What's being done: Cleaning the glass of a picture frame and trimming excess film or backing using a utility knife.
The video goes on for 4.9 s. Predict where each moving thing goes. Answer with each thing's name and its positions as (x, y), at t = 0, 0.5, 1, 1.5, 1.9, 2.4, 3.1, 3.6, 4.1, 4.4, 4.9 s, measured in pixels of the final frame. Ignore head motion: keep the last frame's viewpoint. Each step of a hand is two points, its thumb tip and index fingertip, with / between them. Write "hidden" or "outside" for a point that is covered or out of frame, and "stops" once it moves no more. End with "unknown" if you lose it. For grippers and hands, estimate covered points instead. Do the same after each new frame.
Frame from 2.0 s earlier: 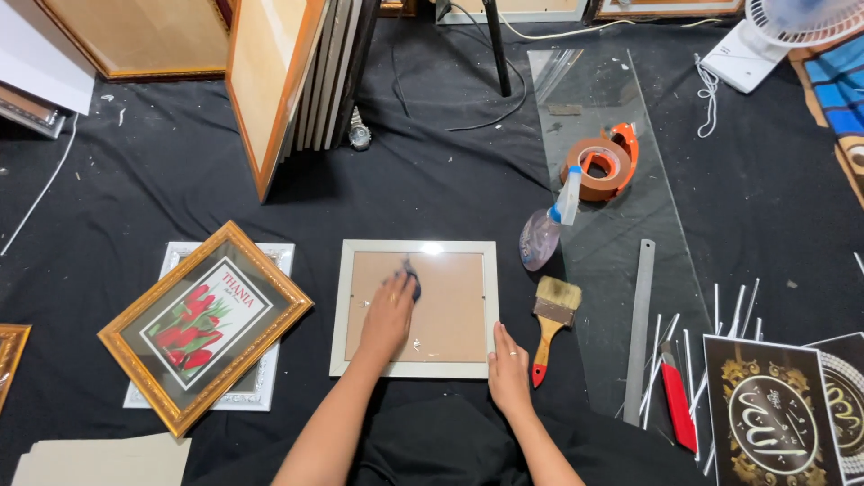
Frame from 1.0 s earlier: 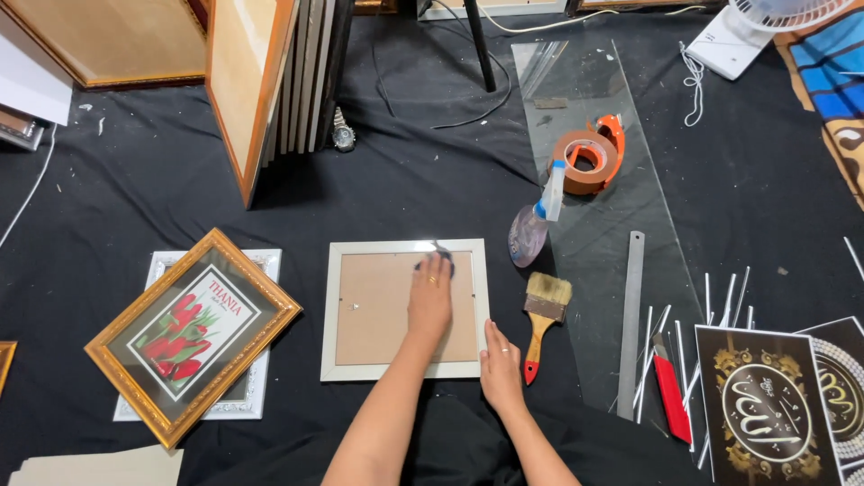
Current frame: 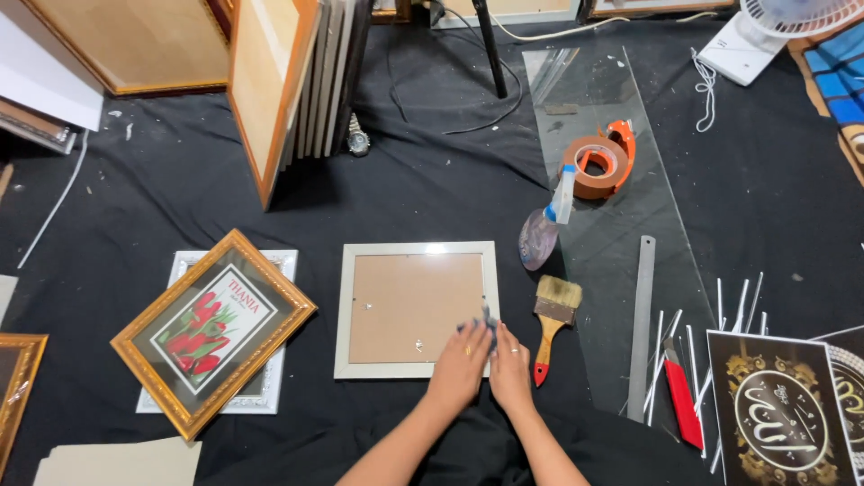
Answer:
dark blue cleaning cloth: (482, 329) (351, 326) (470, 347) (464, 359) (446, 345) (412, 342) (362, 300) (358, 255) (492, 244) (384, 241) (348, 338)
left hand: (486, 359)/(488, 332) (365, 352)/(351, 328) (453, 360)/(447, 327) (371, 370)/(347, 347) (397, 394)/(341, 344) (392, 390)/(344, 347) (389, 387)/(344, 344) (387, 387)/(344, 344) (386, 387)/(345, 344) (385, 386)/(344, 342) (363, 375)/(343, 341)
right hand: (494, 355)/(498, 324) (498, 355)/(499, 323) (498, 361)/(496, 331) (506, 363)/(505, 341) (448, 350)/(465, 329) (434, 352)/(416, 325) (384, 315)/(367, 295) (362, 279)/(357, 259) (486, 257)/(494, 239) (383, 263)/(380, 241) (357, 372)/(345, 346)

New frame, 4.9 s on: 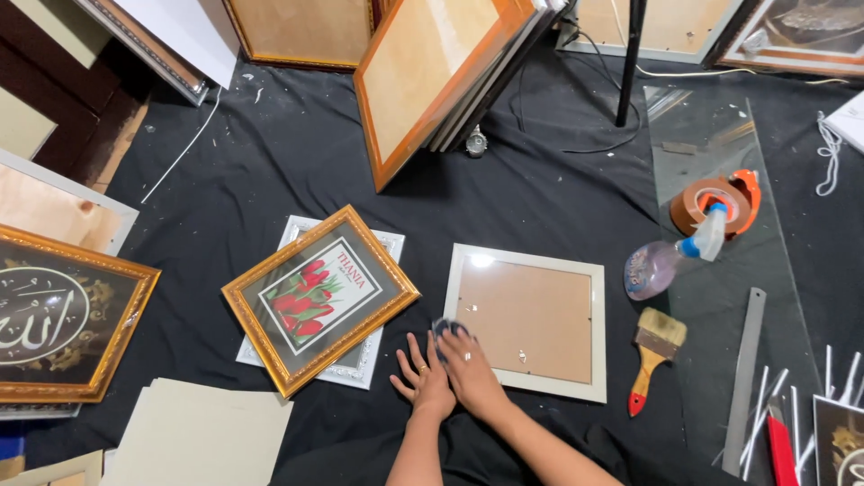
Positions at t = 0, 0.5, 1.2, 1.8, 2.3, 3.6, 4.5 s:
dark blue cleaning cloth: (447, 333) (502, 371) (587, 377) (592, 277) (453, 302) (458, 289) (497, 371)
left hand: (447, 372)/(429, 335) (472, 386)/(432, 334) (476, 377)/(431, 336) (475, 376)/(434, 336) (473, 377)/(434, 335) (473, 376)/(432, 335) (472, 371)/(446, 340)
right hand: (448, 369)/(440, 341) (515, 400)/(499, 373) (581, 400)/(590, 371) (587, 288)/(596, 269) (456, 322)/(448, 297) (452, 304)/(443, 279) (504, 387)/(506, 361)

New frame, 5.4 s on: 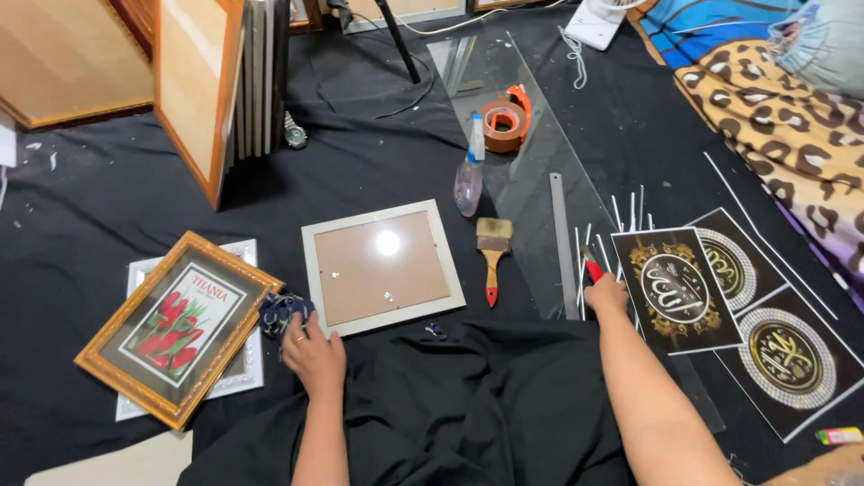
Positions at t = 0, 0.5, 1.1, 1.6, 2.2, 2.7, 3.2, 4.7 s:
dark blue cleaning cloth: (285, 313) (308, 315) stops
red utility knife: (595, 273) (585, 284) (465, 277) (454, 235) (453, 232) (451, 233) (452, 232) (457, 241)
left hand: (335, 337)/(315, 314) (349, 332)/(326, 318) (367, 346)/(306, 328) (378, 345)/(317, 330) (358, 329)/(319, 329) stops
right hand: (590, 287)/(610, 277) (576, 283)/(583, 280) (464, 289)/(466, 291) (456, 250)/(460, 233) (454, 246)/(460, 229) (453, 246)/(460, 229) (454, 246)/(460, 229) (463, 254)/(467, 241)

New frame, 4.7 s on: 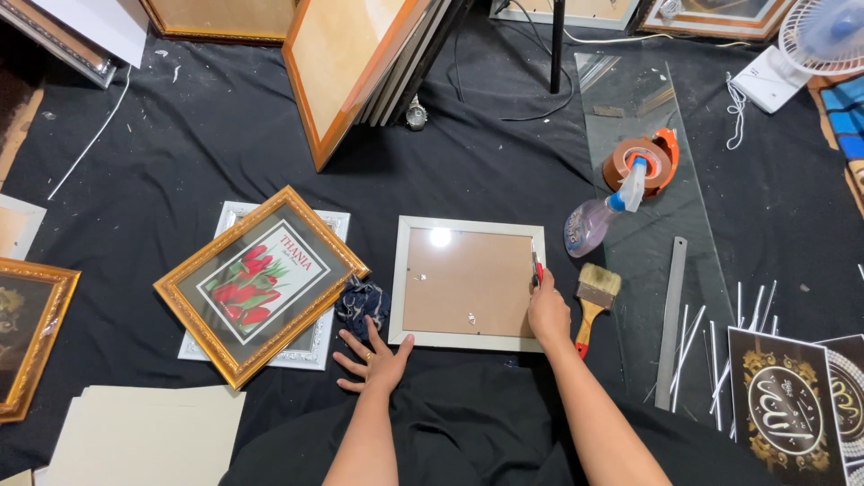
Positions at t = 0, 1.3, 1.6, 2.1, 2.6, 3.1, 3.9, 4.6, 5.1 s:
red utility knife: (537, 273) (546, 276) (541, 261) (537, 265) (543, 301) (545, 305) (543, 311) (550, 325) (547, 306)
left hand: (408, 333)/(365, 317) (407, 334)/(366, 318) (408, 334)/(366, 318) (408, 333)/(366, 318) (407, 335)/(366, 320) (408, 336)/(366, 319) (408, 342)/(363, 320) (421, 342)/(392, 322) (425, 353)/(389, 323)
right hand: (540, 288)/(546, 274) (545, 293)/(552, 277) (542, 276)/(548, 259) (538, 278)/(544, 264) (541, 318)/(548, 298) (544, 321)/(549, 299) (543, 329)/(550, 311) (543, 345)/(554, 320) (547, 324)/(552, 295)

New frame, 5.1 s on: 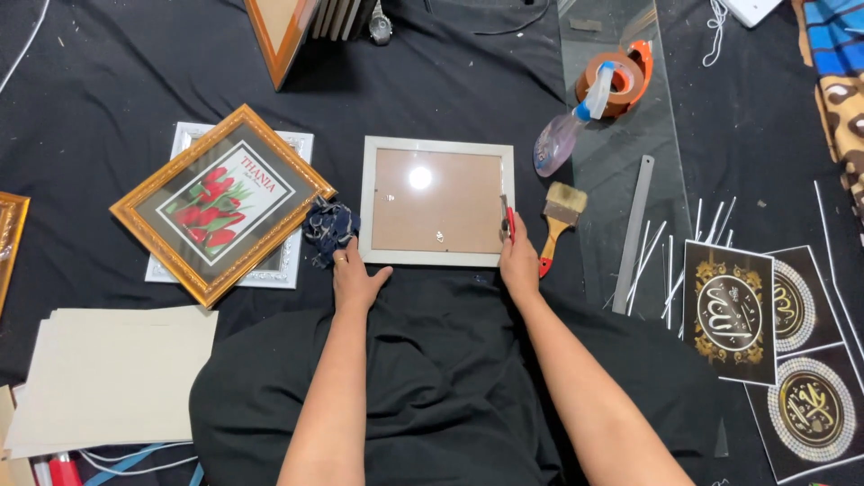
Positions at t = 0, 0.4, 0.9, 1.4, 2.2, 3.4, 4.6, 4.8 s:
red utility knife: (509, 221) (508, 220) (508, 216) (506, 227) (507, 222) (505, 230) (515, 260) (516, 222)
right hand: (507, 238)/(514, 211) (508, 243)/(513, 214) (508, 235)/(514, 208) (507, 251)/(513, 223) (506, 243)/(514, 214) (505, 249)/(512, 222) (522, 277)/(523, 256) (520, 245)/(526, 219)

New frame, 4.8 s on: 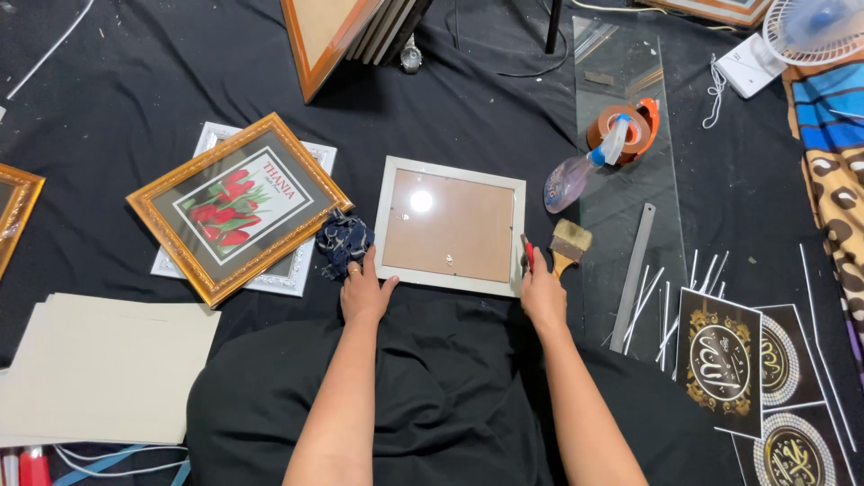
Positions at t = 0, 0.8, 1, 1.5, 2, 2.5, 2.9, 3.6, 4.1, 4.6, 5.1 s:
red utility knife: (528, 254) (518, 281) (518, 288) (499, 270) (422, 271) (418, 268) (416, 267) (416, 267) (424, 269) (446, 271) (468, 275)
right hand: (531, 276)/(537, 252) (523, 299)/(526, 278) (524, 306)/(526, 285) (498, 286)/(502, 268) (436, 277)/(432, 270) (433, 275)/(430, 267) (430, 272)/(428, 264) (430, 272)/(427, 266) (439, 275)/(437, 267) (460, 276)/(457, 270) (481, 280)/(479, 274)

